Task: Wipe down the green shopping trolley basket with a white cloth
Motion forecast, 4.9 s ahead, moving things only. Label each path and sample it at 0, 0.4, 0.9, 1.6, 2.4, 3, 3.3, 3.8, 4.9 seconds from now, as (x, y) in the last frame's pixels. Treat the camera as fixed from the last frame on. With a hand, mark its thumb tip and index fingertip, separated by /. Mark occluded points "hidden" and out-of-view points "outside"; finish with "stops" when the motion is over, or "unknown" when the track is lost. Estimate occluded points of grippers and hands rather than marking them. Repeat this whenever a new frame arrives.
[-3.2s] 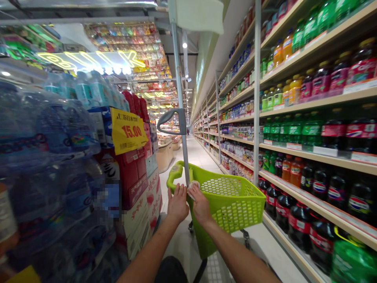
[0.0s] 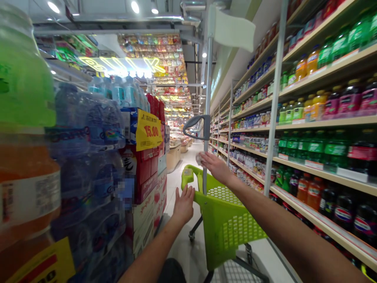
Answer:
green shopping trolley: (225, 215) (228, 212) (229, 215) (225, 214) (227, 211) (219, 205) (213, 208) (202, 212) (202, 213)
white cloth: (200, 158) (199, 192) (193, 186) (204, 198) (196, 195) (225, 201) (205, 196) (185, 187) (185, 192)
left hand: (189, 207)/(194, 189) (193, 200)/(194, 185) (193, 187)/(188, 176) (201, 201)/(206, 198) (197, 194)/(199, 197) (227, 209)/(230, 204) (207, 198)/(211, 192) (190, 188)/(192, 183) (186, 194)/(189, 186)
right hand: (203, 168)/(197, 163) (200, 199)/(193, 195) (206, 196)/(208, 181) (228, 220)/(221, 202) (225, 221)/(221, 202) (230, 205)/(225, 196) (230, 209)/(225, 203) (223, 202)/(221, 207) (228, 195)/(227, 203)

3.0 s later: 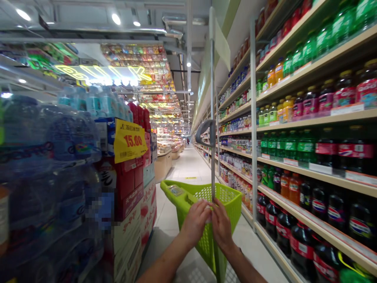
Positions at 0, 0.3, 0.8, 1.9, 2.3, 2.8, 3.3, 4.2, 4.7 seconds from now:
green shopping trolley: (203, 214) (197, 217) (186, 224) (187, 225) (187, 226) (187, 225) stops
white cloth: (209, 209) (188, 206) (169, 198) (169, 203) (158, 201) (165, 201) (177, 199) (177, 203) (187, 201)
left hand: (210, 217)/(214, 211) (190, 208)/(195, 201) (173, 199)/(176, 193) (169, 206)/(173, 197) (160, 202)/(164, 194) (163, 202)/(168, 193) (177, 201)/(181, 191) (177, 205)/(182, 194) (183, 205)/(190, 193)
right hand: (215, 212)/(210, 203) (214, 216)/(209, 210) (206, 210)/(206, 215) (212, 201)/(213, 210) (213, 203)/(213, 211) (211, 203)/(212, 211) (210, 203)/(208, 208) (214, 203)/(211, 196) (225, 204)/(224, 194)

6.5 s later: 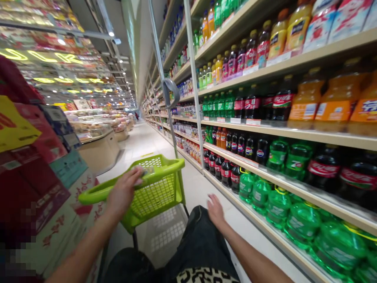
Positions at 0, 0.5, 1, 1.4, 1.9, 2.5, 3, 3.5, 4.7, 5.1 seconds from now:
green shopping trolley: (148, 191) (146, 191) (141, 196) (141, 195) (139, 196) (140, 197) (140, 197) (140, 195) (141, 195) (143, 195)
white cloth: (140, 171) (145, 176) (150, 181) (144, 182) (130, 185) (134, 186) (151, 179) (130, 184) (170, 170) (176, 159)
left hand: (131, 185)/(141, 173) (152, 179)/(161, 169) (146, 182)/(154, 172) (136, 185)/(144, 173) (126, 187)/(134, 176) (125, 188)/(134, 176) (143, 183)/(151, 171) (122, 170)/(128, 160) (120, 188)/(120, 181) (123, 188)/(122, 180)

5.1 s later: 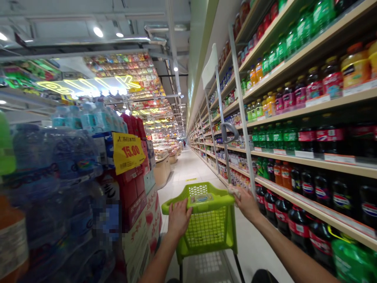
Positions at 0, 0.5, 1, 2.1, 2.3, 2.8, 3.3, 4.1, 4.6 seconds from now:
green shopping trolley: (203, 219) (204, 218) (204, 219) (204, 218) (202, 219) (203, 221) (200, 219) (202, 213) (199, 212)
white cloth: (233, 190) (238, 192) (236, 191) (213, 197) (233, 191) (233, 192) (231, 192) (206, 194) (221, 191)
left hand: (189, 207)/(188, 199) (189, 207)/(188, 199) (189, 207)/(187, 199) (191, 207)/(189, 199) (191, 207)/(189, 200) (192, 208)/(190, 200) (185, 210)/(181, 204) (200, 214)/(198, 205) (211, 212)/(206, 200)
right hand: (233, 194)/(230, 189) (237, 196)/(233, 190) (238, 195)/(232, 187) (224, 201)/(214, 193) (235, 195)/(228, 187) (235, 195)/(228, 188) (233, 195)/(228, 188) (215, 196)/(207, 190) (226, 196)/(218, 189)

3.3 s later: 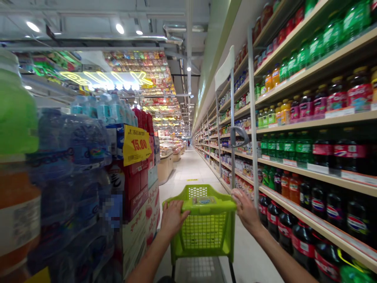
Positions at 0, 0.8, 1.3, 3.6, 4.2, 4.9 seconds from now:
green shopping trolley: (201, 221) (204, 215) (201, 213) (214, 220) (215, 222) (217, 223)
white cloth: (236, 197) (210, 197) (225, 195) hidden (250, 217) (244, 202)
left hand: (187, 209)/(184, 203) (201, 216)/(200, 207) (213, 215)/(208, 203) (203, 233)/(203, 212) (206, 240)/(208, 215) (209, 246)/(211, 218)
right hand: (237, 201)/(232, 193) (218, 199)/(211, 193) (229, 201)/(222, 193) unknown

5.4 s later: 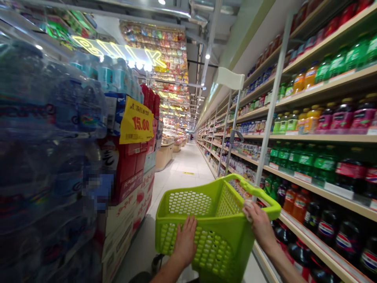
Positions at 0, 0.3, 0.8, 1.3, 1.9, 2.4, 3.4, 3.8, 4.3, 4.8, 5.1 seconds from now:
white cloth: (225, 211) (214, 212) (198, 217) (183, 217) (189, 221) (195, 215) (189, 216) (194, 218) (211, 218) (180, 211) (197, 216)
left hand: (191, 246)/(196, 220) (182, 239)/(185, 216) (170, 243)/(175, 219) (161, 243)/(164, 220) (182, 225)/(191, 216) (194, 232)/(205, 225) (184, 231)/(196, 219) (187, 231)/(197, 217) (204, 228)/(215, 216) (176, 227)/(188, 216) (191, 233)/(202, 225)

